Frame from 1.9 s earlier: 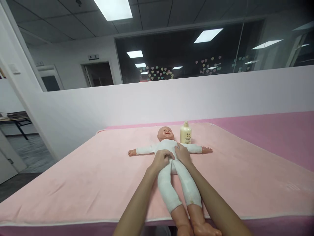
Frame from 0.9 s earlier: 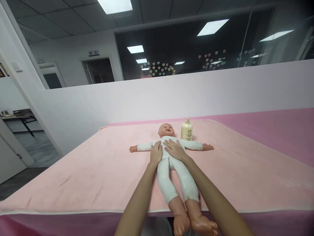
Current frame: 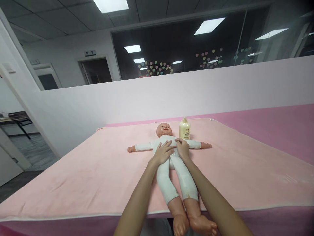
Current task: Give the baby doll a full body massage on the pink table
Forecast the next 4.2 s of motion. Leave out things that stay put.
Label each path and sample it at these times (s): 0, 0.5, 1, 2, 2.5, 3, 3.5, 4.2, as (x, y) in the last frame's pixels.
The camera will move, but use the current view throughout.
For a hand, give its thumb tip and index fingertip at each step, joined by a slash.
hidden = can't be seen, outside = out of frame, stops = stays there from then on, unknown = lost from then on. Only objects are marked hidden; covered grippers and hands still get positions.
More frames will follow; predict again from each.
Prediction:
left hand: (173, 150)/(177, 147) (159, 144)/(160, 140) (162, 149)/(167, 146) (164, 146)/(166, 140) (158, 145)/(157, 140) (166, 147)/(167, 138) (171, 150)/(177, 145) (158, 145)/(161, 140)
right hand: (179, 142)/(174, 140) (166, 149)/(162, 148) (170, 144)/(168, 139) (166, 148)/(162, 146) (166, 148)/(161, 145) (168, 143)/(166, 139) (178, 141)/(175, 137) (164, 149)/(161, 144)

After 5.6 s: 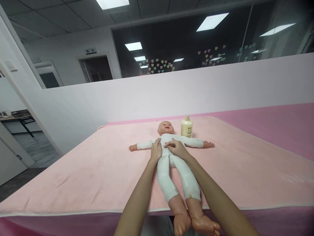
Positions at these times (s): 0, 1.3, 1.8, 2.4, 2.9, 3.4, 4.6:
left hand: (160, 143)/(161, 138) (173, 145)/(173, 140) (160, 142)/(160, 137) (169, 150)/(174, 151) (171, 145)/(172, 139) (162, 142)/(163, 137) (166, 142)/(164, 136)
right hand: (169, 147)/(164, 148) (176, 140)/(172, 138) (166, 148)/(161, 145) (174, 140)/(175, 136) (177, 141)/(173, 140) (167, 147)/(162, 146) (175, 142)/(172, 141)

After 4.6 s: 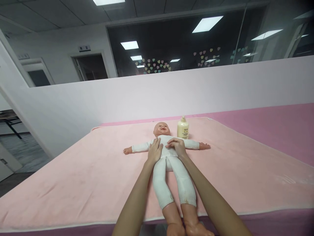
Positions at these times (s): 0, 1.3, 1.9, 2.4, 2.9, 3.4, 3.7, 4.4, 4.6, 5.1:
left hand: (161, 144)/(160, 138) (168, 153)/(174, 151) (161, 144)/(159, 138) (158, 145)/(159, 140) (166, 155)/(175, 155) (160, 146)/(160, 140) (157, 144)/(157, 140) (149, 146)/(144, 141) (146, 147)/(140, 142) (134, 146)/(129, 145)
right hand: (171, 144)/(168, 143) (177, 143)/(176, 138) (167, 149)/(163, 152) (163, 147)/(160, 142) (173, 141)/(172, 139) (167, 148)/(164, 152) (162, 151)/(157, 152) (172, 141)/(175, 139) (179, 142)/(181, 140) (200, 141)/(207, 140)

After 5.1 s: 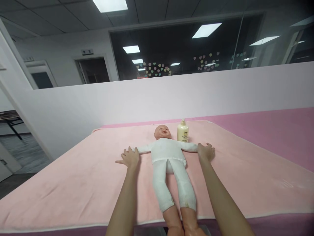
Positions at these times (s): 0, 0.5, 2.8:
left hand: (135, 148)/(130, 147) (146, 144)/(141, 143) (156, 147)/(155, 138)
right hand: (200, 144)/(207, 143) (195, 139)/(200, 138) (181, 144)/(179, 136)

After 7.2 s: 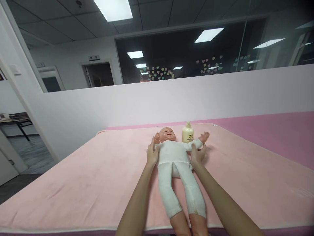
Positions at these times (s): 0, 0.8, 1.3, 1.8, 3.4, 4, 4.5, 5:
right hand: (193, 145)/(200, 142) (185, 148)/(182, 140) (197, 143)/(205, 142) (192, 146)/(191, 136) (188, 147)/(187, 136) (185, 150)/(178, 143) (196, 144)/(202, 143) (192, 146)/(192, 136)

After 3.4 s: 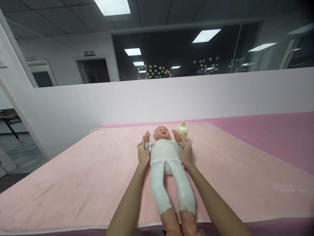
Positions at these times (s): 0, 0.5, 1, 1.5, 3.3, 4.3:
left hand: (147, 148)/(145, 137) (149, 151)/(155, 141) unknown
right hand: (182, 145)/(180, 135) (179, 148)/(172, 141) (189, 143)/(196, 141) (185, 144)/(186, 135) unknown

